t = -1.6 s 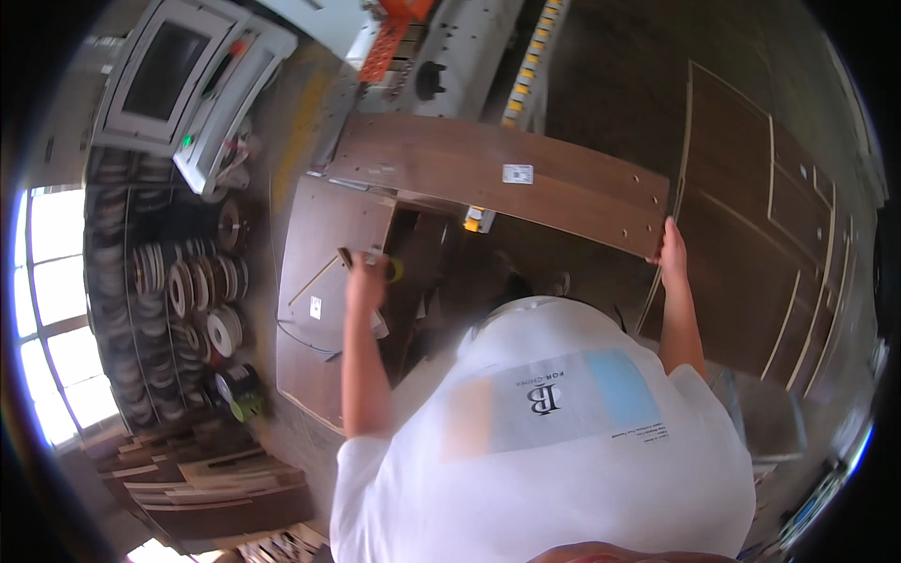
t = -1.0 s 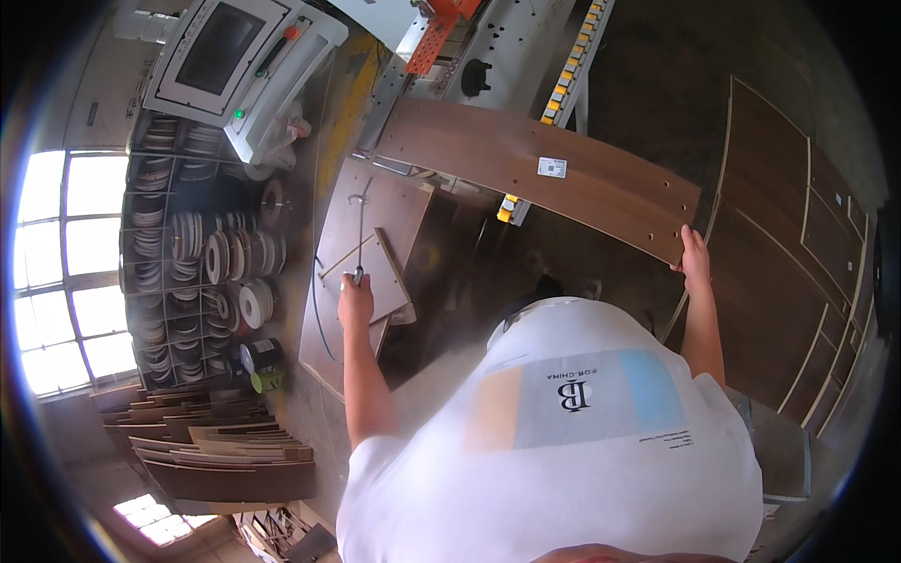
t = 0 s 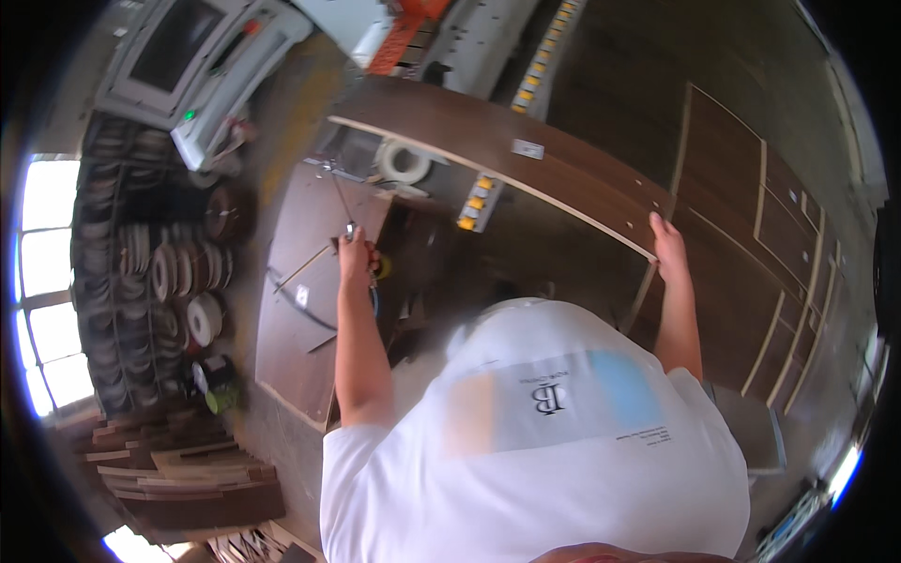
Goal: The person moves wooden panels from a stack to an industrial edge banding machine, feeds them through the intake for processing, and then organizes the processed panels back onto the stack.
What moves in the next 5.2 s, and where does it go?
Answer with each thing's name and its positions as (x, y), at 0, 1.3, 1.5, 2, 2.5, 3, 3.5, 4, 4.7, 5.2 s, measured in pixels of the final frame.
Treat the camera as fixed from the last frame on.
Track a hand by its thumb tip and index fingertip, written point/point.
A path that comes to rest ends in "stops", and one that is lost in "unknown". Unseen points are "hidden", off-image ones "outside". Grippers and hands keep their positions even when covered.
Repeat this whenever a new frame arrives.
long brown wooden panel with drilled holes: (514, 146) (478, 134) (490, 116) (522, 59) (541, 29) (334, 67) stops
metal air blow gun with long nozzle and hose: (348, 221) (406, 143) (415, 119) (444, 54) (470, 121) (322, 368) (350, 404) (379, 385) (341, 311) (375, 275)
small grooved brown wooden panel: (315, 296) (315, 296) (315, 296) (315, 296) (315, 296) (315, 296) (321, 301) (326, 253) (344, 169) (363, 114)
left hand: (363, 228)/(363, 237) (437, 162)/(432, 152) (442, 145)/(428, 137) (468, 85)/(465, 79) (474, 160)/(448, 165) (346, 366)/(346, 382) (372, 402)/(376, 415) (396, 394)/(396, 400) (374, 312)/(377, 321) (400, 291)/(388, 296)
right hand: (654, 213)/(649, 218) (645, 207)/(631, 208) (650, 192)/(634, 194) (663, 134)/(652, 143) (675, 79)/(671, 82) (406, 224)/(411, 234) (380, 276)/(388, 277) (392, 213)/(399, 209) (444, 152)/(444, 154) (442, 124)/(450, 127)

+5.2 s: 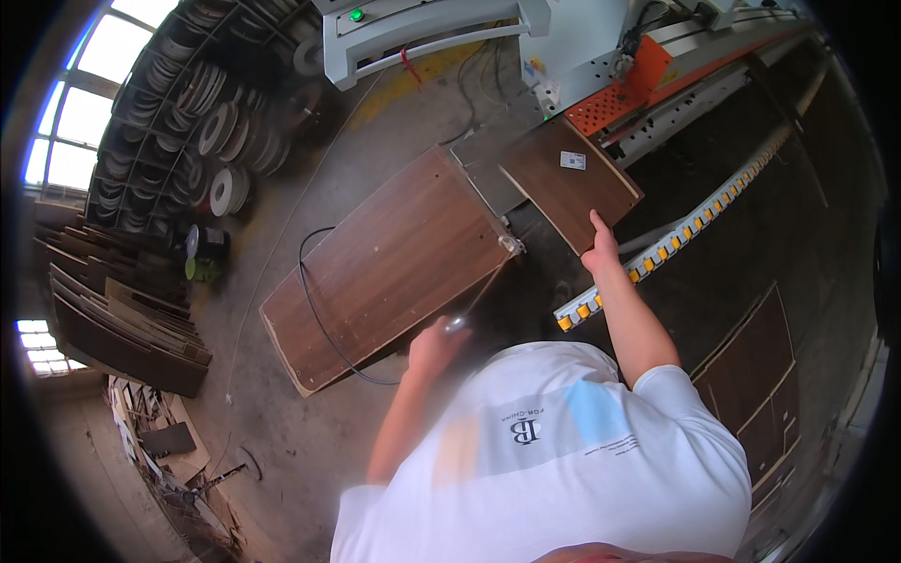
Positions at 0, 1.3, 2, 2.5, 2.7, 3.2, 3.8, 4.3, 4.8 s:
metal air blow gun with long nozzle and hose: (463, 317) (357, 114) (344, 29) (379, 76) (398, 80) (424, 86) stops
small grooved brown wooden panel: (570, 183) (760, 34) stops
left hand: (468, 334)/(451, 327) (368, 137)/(357, 144) (364, 46)/(357, 57) (417, 88)/(412, 81) (429, 80)/(424, 84) (446, 125)/(438, 121) (550, 276)/(548, 276) (578, 282)/(573, 276) (588, 293)/(581, 284)
right hand: (595, 208)/(594, 209) (664, 213)/(659, 210) (669, 324)/(666, 322) (667, 307)/(666, 305) (658, 302)/(657, 301) (633, 297)/(629, 296) (597, 389)/(589, 388) (583, 434)/(571, 430) (800, 491)/(830, 441)

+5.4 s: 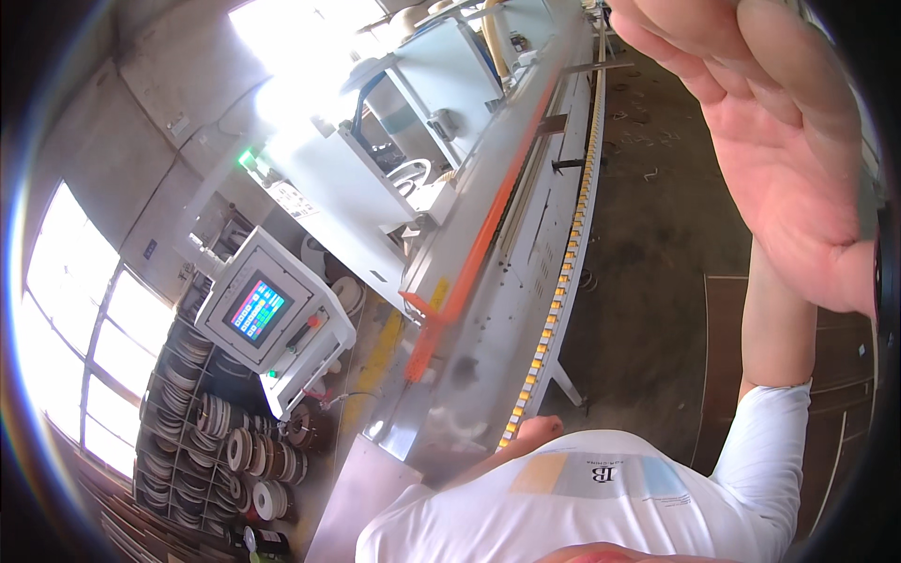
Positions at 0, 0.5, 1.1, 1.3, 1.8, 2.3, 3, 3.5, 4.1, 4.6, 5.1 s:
left hand: (561, 428)/(559, 429) (595, 387)/(595, 385) (611, 302)/(613, 302) (616, 272)/(613, 275) (647, 197)/(645, 200) (729, 184)/(727, 189) (811, 203)/(810, 206) (859, 228)/(857, 231) unknown
right hand: (861, 322)/(734, 116) (706, 254)/(688, 263) (710, 315)/(709, 322) (697, 281)/(699, 293) (711, 298)/(706, 307) (782, 240)/(779, 247) (822, 260)/(820, 258) (858, 305)/(857, 306) (866, 302)/(862, 302) unknown

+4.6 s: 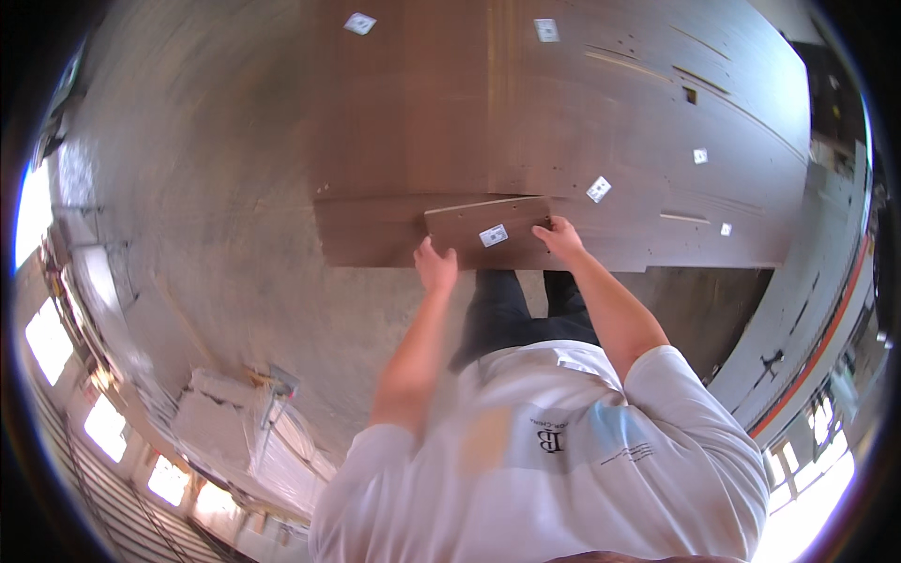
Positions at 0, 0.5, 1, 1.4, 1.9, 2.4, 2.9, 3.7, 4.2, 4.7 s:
small rectangular brown wooden panel: (491, 234) (582, 246) (707, 84) (700, 66) stops
bundle of long brown wooden panels: (448, 70) (448, 70) (448, 70) (448, 70) (448, 70) (447, 85) (493, 80) (516, 93) (518, 98) (521, 92)
left hand: (447, 250)/(424, 238) (499, 246)/(492, 229) (552, 281)/(549, 272) (546, 276)/(544, 269) (338, 169)/(315, 170) (345, 165)/(308, 163) (418, 214)/(373, 212) (533, 266)/(513, 256) (525, 260)/(506, 250) (539, 234)/(513, 227)
right hand: (535, 230)/(543, 228) (630, 247)/(619, 245) (718, 119)/(705, 122) (709, 109)/(703, 110) (591, 106)/(598, 95) (570, 116)/(590, 111) (636, 103)/(633, 124) (654, 148)/(656, 172) (656, 172)/(672, 164) (649, 172)/(662, 168)

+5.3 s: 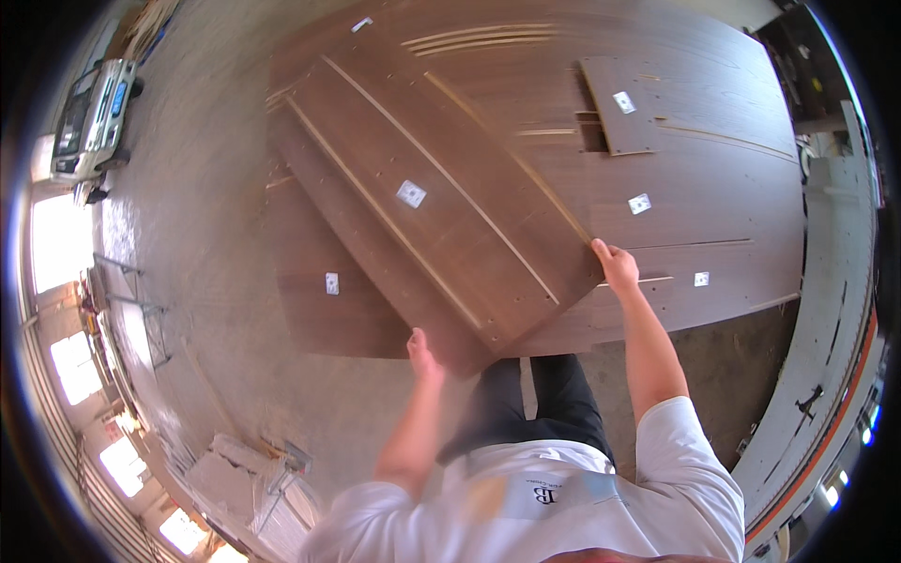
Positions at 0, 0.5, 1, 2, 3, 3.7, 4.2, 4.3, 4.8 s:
bundle of long brown wooden panels: (434, 201) (496, 181) (634, 153) (749, 150) stops
large square brown wooden panel: (514, 230) (514, 230) (514, 230) (514, 230) (514, 230) (524, 247) (604, 258) (638, 256) (737, 195)
left hand: (417, 329)/(423, 325) (457, 301)/(459, 302) (586, 255)/(569, 256) (699, 246)/(687, 239) (441, 360)/(428, 364) (449, 348)/(442, 349) (499, 328)/(503, 328) (532, 321)/(532, 323) (684, 205)/(677, 220)
right hand: (596, 241)/(601, 258) (643, 262)/(644, 279) (717, 262)/(712, 281) (769, 278)/(767, 284) (589, 277)/(596, 269) (620, 243)/(620, 256) (689, 266)/(678, 283) (712, 275)/(699, 288) (786, 248)/(784, 249)

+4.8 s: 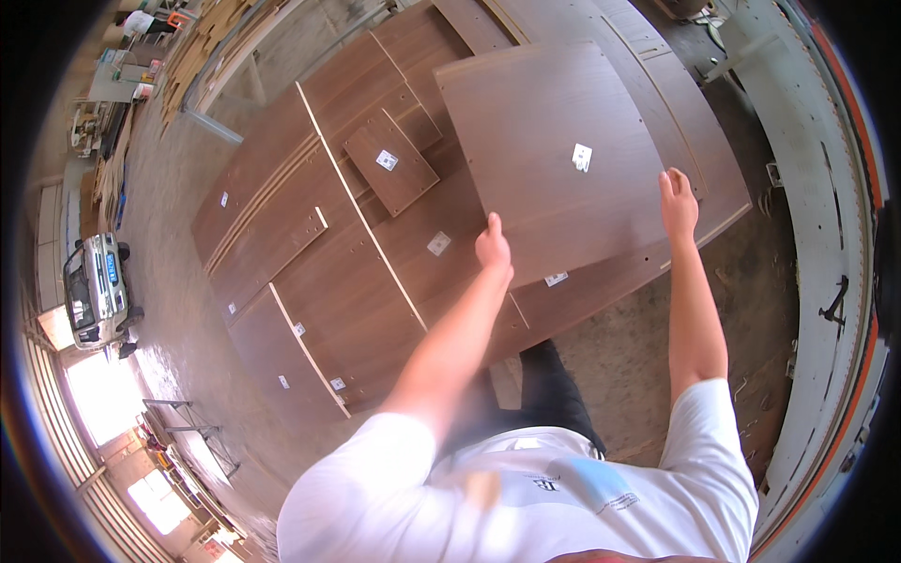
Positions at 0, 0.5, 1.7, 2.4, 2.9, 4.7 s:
large square brown wooden panel: (560, 158) (568, 107) stops
square brown wooden panel: (284, 363) (284, 363) (312, 395) (386, 364) (533, 188) (407, 171)
narrow brown wooden strip: (272, 263) (272, 263) (272, 263) (272, 263) (272, 263) (295, 293)
left hand: (491, 214)/(503, 227) (478, 279)/(483, 279) (414, 408)/(422, 409) (396, 416)/(408, 413) (454, 242)/(457, 254) (382, 325)/(364, 318)
right hand: (663, 177)/(670, 175) (562, 338)/(563, 334) (407, 360)/(421, 360) (526, 326)/(543, 337) (657, 219)/(658, 233) (358, 285)/(349, 254)

